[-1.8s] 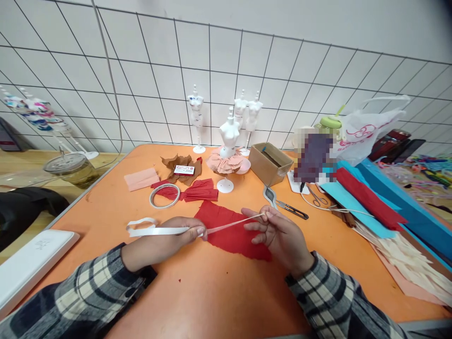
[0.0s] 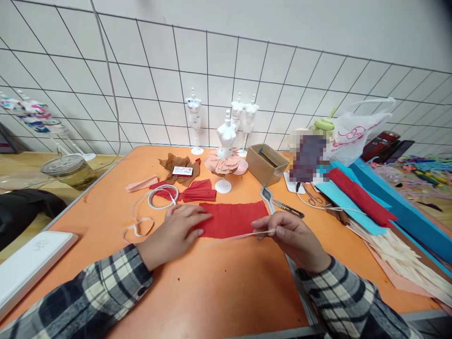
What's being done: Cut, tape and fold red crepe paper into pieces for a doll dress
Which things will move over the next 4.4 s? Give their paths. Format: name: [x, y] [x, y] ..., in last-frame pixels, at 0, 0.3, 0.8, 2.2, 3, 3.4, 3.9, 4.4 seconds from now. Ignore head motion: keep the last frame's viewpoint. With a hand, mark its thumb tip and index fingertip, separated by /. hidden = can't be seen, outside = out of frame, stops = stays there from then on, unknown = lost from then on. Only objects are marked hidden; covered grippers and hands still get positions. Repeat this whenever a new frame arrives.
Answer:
thin translucent adhesive tape strip: [244, 234] [233, 231] [229, 217] [237, 223] [234, 223] [237, 228] [238, 228] [246, 228]
left hand: [201, 226]/[211, 218] [206, 230]/[213, 235] [203, 225]/[209, 222] [214, 225]/[223, 225] [211, 215]/[214, 221] [213, 230]/[214, 230] [215, 226]/[210, 232] [207, 215]/[211, 208]
right hand: [274, 229]/[272, 236] [261, 226]/[259, 233] [266, 217]/[262, 218] [260, 218]/[251, 213] [263, 225]/[259, 223] [263, 229]/[260, 230] [266, 226]/[263, 230] [273, 219]/[272, 220]

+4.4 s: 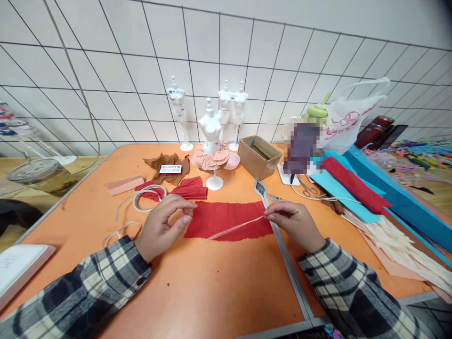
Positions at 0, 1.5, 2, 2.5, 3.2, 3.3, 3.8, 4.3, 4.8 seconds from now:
flat red crepe paper sheet: [227, 221] [230, 243] [229, 232] [225, 213] [229, 216] stops
thin translucent adhesive tape strip: [237, 227] [225, 235] [222, 222] [218, 216] [229, 222] [230, 223] [229, 226] stops
left hand: [193, 218]/[199, 208] [217, 238]/[212, 254] [200, 228]/[198, 231] [195, 210]/[196, 204] [203, 217]/[206, 220] [203, 219]/[207, 222] [205, 221]/[203, 224] [201, 223]/[206, 226] [202, 219]/[200, 222]
right hand: [265, 215]/[264, 216] [240, 234]/[241, 232] [243, 219]/[242, 219] [243, 224]/[241, 224] [257, 227]/[256, 229] [257, 227]/[255, 231] [258, 231]/[256, 233] stops

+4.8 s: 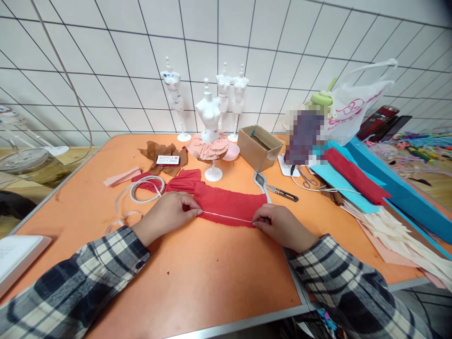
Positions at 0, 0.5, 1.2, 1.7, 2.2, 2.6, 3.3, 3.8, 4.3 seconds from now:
flat red crepe paper sheet: [227, 206] [227, 206] [227, 206] [227, 206] [224, 208] [225, 211] [220, 213] [222, 207] [222, 206]
thin translucent adhesive tape strip: [227, 218] [227, 219] [229, 214] [231, 215] [229, 214] [231, 221] [220, 223] [217, 217] [199, 217]
left hand: [201, 210]/[198, 213] [197, 212]/[188, 206] [193, 215]/[203, 211] [221, 248]/[225, 217] [220, 248]/[225, 217] [213, 239]/[223, 223] [195, 228]/[215, 221] [189, 218]/[197, 218] [190, 216]/[188, 219]
right hand: [260, 223]/[255, 226] [257, 222]/[254, 226] [263, 219]/[257, 222] [261, 218]/[255, 219] [258, 221]/[249, 216] [266, 225]/[256, 222] [236, 230]/[230, 230] [240, 224]/[238, 227] [237, 219]/[238, 222]

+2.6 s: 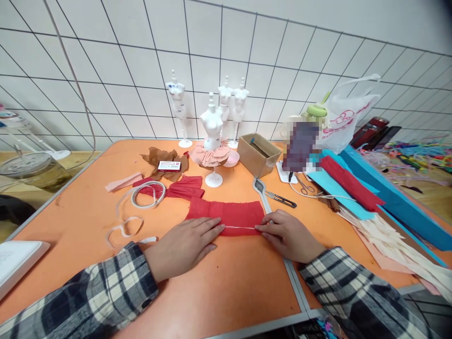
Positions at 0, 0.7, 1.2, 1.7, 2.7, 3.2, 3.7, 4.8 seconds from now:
flat red crepe paper sheet: [225, 217] [221, 219] [222, 213] [223, 212] [222, 212] [220, 209] stops
thin translucent adhesive tape strip: [232, 227] [221, 229] [217, 223] [199, 222] [223, 221] [235, 221] stops
left hand: [214, 245]/[223, 229] [196, 233]/[215, 227] [190, 223]/[198, 224] [191, 222]/[189, 225] [226, 265]/[228, 226] [221, 267]/[223, 227] [221, 264]/[224, 222] [234, 259]/[233, 223]
right hand: [265, 231]/[256, 228] [236, 236]/[231, 236] [240, 230]/[238, 233] [237, 225]/[238, 228] [237, 225]/[239, 228] [246, 224]/[247, 224] [247, 225]/[248, 225] [247, 225]/[251, 227]

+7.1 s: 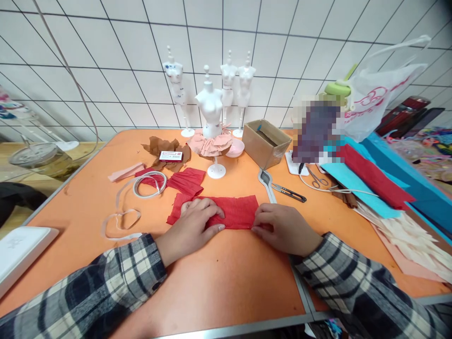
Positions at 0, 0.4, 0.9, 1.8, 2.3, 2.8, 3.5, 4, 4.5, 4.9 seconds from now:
flat red crepe paper sheet: [220, 211] [219, 209] [218, 207] [218, 206] [219, 207] [220, 206] [218, 208] [232, 208] [241, 200] [244, 196]
left hand: [222, 224]/[222, 219] [224, 233]/[234, 230] [224, 237]/[234, 231] [219, 240]/[234, 231] [231, 247]/[237, 230] [232, 245]/[236, 229] [221, 227]/[232, 218] [218, 226]/[219, 208] [200, 202]/[201, 205] [200, 203]/[200, 208]
right hand: [256, 227]/[258, 230] [256, 226]/[258, 227] [262, 219]/[260, 213] [257, 236]/[247, 225] [256, 234]/[257, 230] [247, 225]/[259, 227] [249, 232]/[245, 217] [248, 206]/[246, 209] [266, 181]/[263, 185] [275, 176]/[271, 180]

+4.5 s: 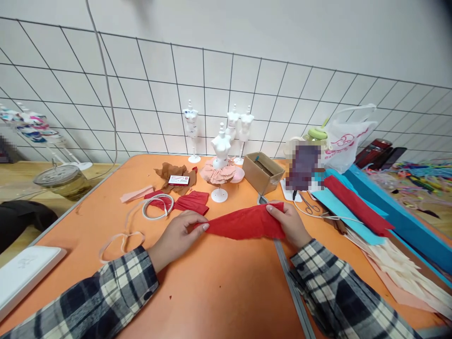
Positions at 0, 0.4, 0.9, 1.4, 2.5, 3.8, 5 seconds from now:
flat red crepe paper sheet: [244, 223] [247, 220] [231, 219] [229, 221] [223, 227] [224, 222] [234, 270]
left hand: [208, 224]/[208, 227] [208, 225]/[207, 231] [195, 231]/[210, 232] [221, 255]/[222, 256] [221, 267]/[224, 261] [220, 257]/[225, 255] [215, 258]/[227, 268]
right hand: [266, 206]/[264, 210] [274, 203]/[270, 206] [278, 209]/[268, 201] [230, 258]/[227, 251] [243, 260]/[243, 263] [241, 251]/[242, 255] [248, 248]/[249, 248]

